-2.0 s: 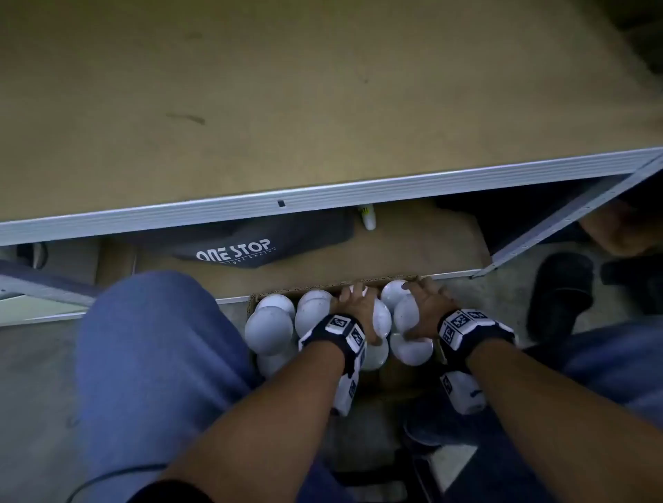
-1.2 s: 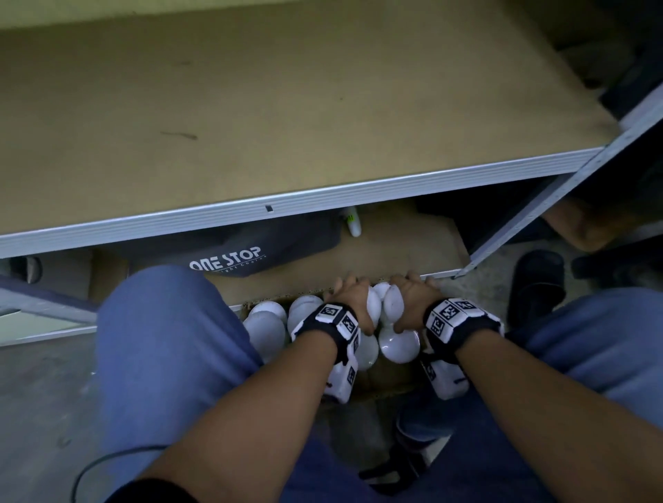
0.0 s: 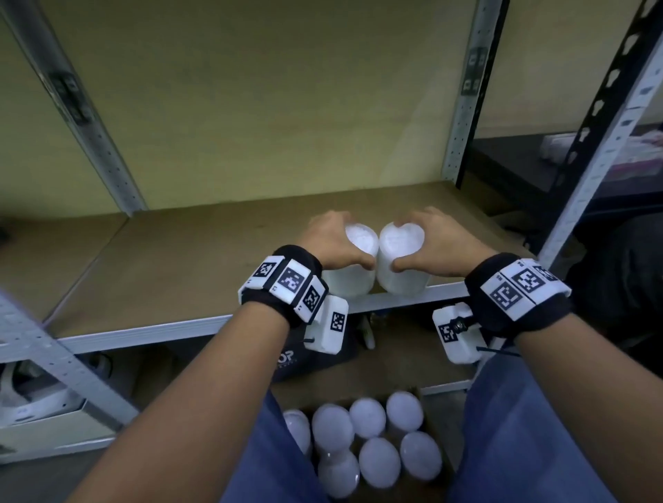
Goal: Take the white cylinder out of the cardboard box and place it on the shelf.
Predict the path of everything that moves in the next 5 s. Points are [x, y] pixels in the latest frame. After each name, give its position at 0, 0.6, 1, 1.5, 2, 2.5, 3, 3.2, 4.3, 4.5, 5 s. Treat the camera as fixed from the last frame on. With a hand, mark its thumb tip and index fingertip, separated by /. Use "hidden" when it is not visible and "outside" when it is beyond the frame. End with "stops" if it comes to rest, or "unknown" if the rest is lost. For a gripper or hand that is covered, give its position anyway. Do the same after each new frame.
white cylinder: [353, 260] [353, 262] [355, 260] [357, 256] [364, 226] [367, 198] [370, 183] [370, 182] [361, 186] stops
white cylinder: [402, 257] [398, 259] [399, 257] [399, 253] [398, 222] [394, 196] [392, 182] stops
left hand: [375, 263]/[356, 224] [373, 263]/[359, 230] [363, 254]/[359, 236] [357, 249]/[363, 240] [362, 218]/[366, 212] [364, 189]/[368, 184] [363, 175]/[367, 171] [364, 173]/[367, 170] [335, 263]/[325, 243] [321, 311]/[315, 287] [289, 400]/[286, 379]
right hand: [391, 267]/[396, 225] [386, 260]/[389, 230] [396, 250]/[395, 234] [399, 248]/[394, 237] [401, 217]/[397, 209] [395, 188]/[394, 183] [393, 175]/[392, 171] [392, 174]/[391, 169] [358, 255]/[358, 236] [343, 301]/[343, 281] [324, 389]/[322, 378]

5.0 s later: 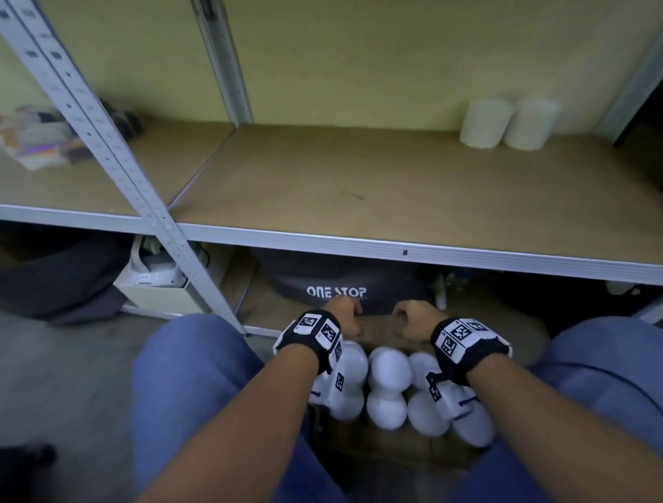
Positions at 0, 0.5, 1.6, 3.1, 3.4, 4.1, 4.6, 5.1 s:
white cylinder: [351, 364] [355, 367] [370, 297] [398, 205] [399, 204] [404, 157] [410, 133] [413, 127]
white cylinder: [391, 370] [383, 362] [414, 301] [451, 204] [452, 203] [440, 153] [439, 128] [439, 123]
left hand: [361, 330]/[360, 311] [363, 377]/[353, 340] [380, 313]/[379, 265] [412, 188]/[415, 177] [398, 188]/[413, 187] [401, 139]/[412, 137] [403, 112]/[415, 114] [409, 109]/[417, 107]
right hand: [397, 331]/[394, 320] [375, 384]/[385, 343] [411, 320]/[402, 273] [456, 202]/[453, 191] [465, 196]/[453, 192] [450, 143]/[442, 142] [449, 115]/[442, 116] [450, 110]/[443, 109]

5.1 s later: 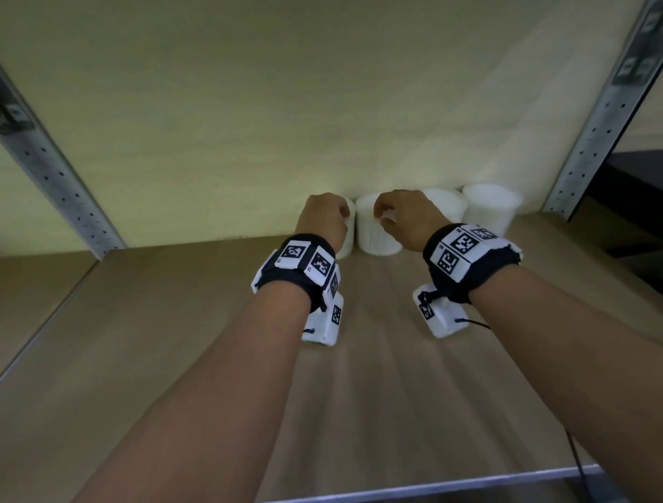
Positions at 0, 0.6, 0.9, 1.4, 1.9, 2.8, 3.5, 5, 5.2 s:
white cylinder: [344, 227] [326, 230] stops
white cylinder: outside outside outside outside outside outside outside [351, 434] [349, 426]
white cylinder: outside outside outside outside outside outside outside [438, 420] [432, 416]
left hand: [335, 219]/[345, 212] [380, 273]/[371, 239] [488, 393]/[461, 322] outside outside outside outside [380, 432]/[361, 373] [361, 432]/[359, 404]
right hand: [388, 217]/[378, 214] [434, 282]/[425, 250] [536, 392]/[517, 338] outside outside outside outside [431, 424]/[424, 363] [440, 419]/[423, 385]

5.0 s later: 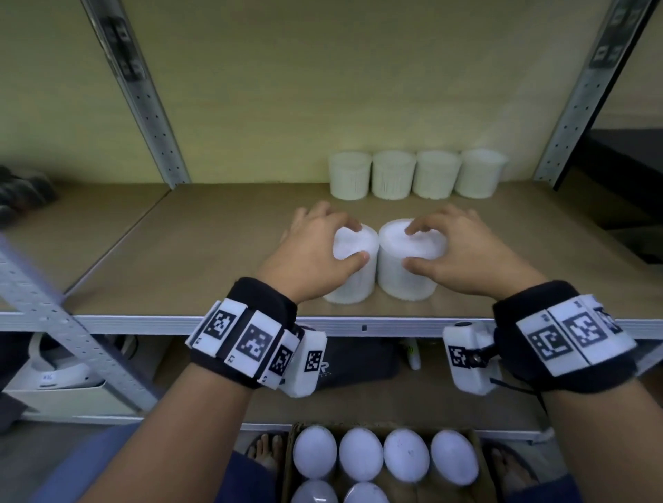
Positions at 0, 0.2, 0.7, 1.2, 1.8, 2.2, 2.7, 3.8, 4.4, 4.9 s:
white cylinder: [351, 263] [350, 261] [306, 245] [270, 210] [270, 178] stops
white cylinder: [408, 259] [404, 258] [350, 236] [308, 203] [302, 176] stops
white cylinder: [314, 493] [314, 493] [314, 493] [314, 493] [314, 493] [314, 493] [314, 493] [314, 493] outside outside
white cylinder: [366, 495] [366, 495] [366, 495] [366, 495] [366, 495] [366, 495] [366, 495] [366, 495] outside outside
left hand: [369, 251]/[361, 227] [358, 255]/[358, 245] [308, 233]/[309, 225] [271, 196]/[272, 191] [273, 163]/[273, 161] [276, 164]/[272, 152] [295, 214]/[291, 193] [335, 468]/[336, 450] outside/[330, 479] outside/[328, 480]
right hand: [403, 261]/[404, 232] [409, 260]/[402, 244] [354, 234]/[348, 222] [309, 198]/[304, 189] [298, 168]/[298, 160] [297, 172]/[303, 161] [340, 218]/[337, 200] [362, 477]/[362, 458] outside/[352, 493] outside/[346, 479]

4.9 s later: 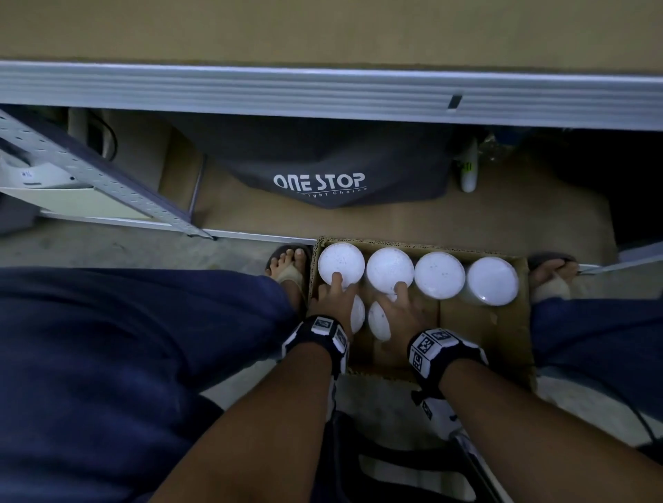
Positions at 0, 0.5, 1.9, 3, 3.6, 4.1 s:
white cylinder: [352, 313] [374, 287] outside outside outside outside
white cylinder: [381, 320] [414, 298] outside outside outside outside
left hand: [351, 328]/[354, 291] [381, 316]/[374, 260] outside outside outside outside
right hand: [376, 343]/[373, 293] [419, 326]/[397, 268] outside outside outside outside

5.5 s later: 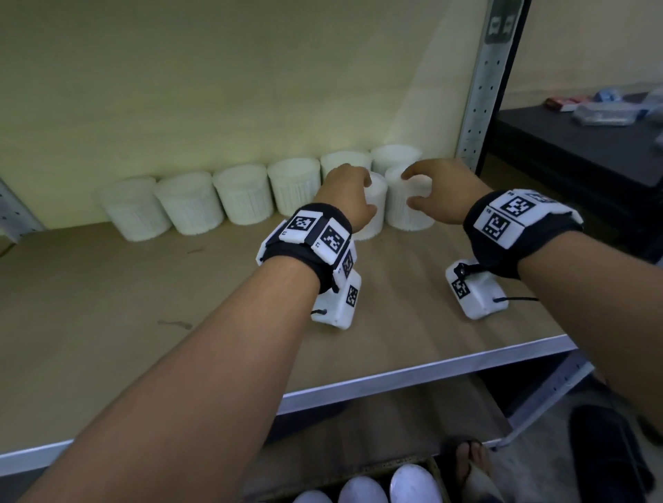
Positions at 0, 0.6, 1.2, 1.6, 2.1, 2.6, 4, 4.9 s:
white cylinder: [363, 492] [363, 492] [363, 492] [363, 492] outside outside [286, 365] [243, 326]
white cylinder: [414, 485] [414, 485] [414, 485] [414, 485] [408, 495] [408, 496] [376, 362] [312, 315]
left hand: [373, 201]/[365, 178] [389, 299]/[378, 257] [412, 479]/[399, 435] [388, 496]/[377, 458] outside/[377, 482] outside/[375, 484] [301, 445]/[277, 308] [248, 353]/[229, 277]
right hand: [410, 198]/[405, 174] [440, 298]/[433, 266] [445, 460]/[440, 433] [419, 497]/[415, 464] outside/[396, 471] outside/[398, 480] [350, 437]/[332, 324] [268, 342]/[272, 283]

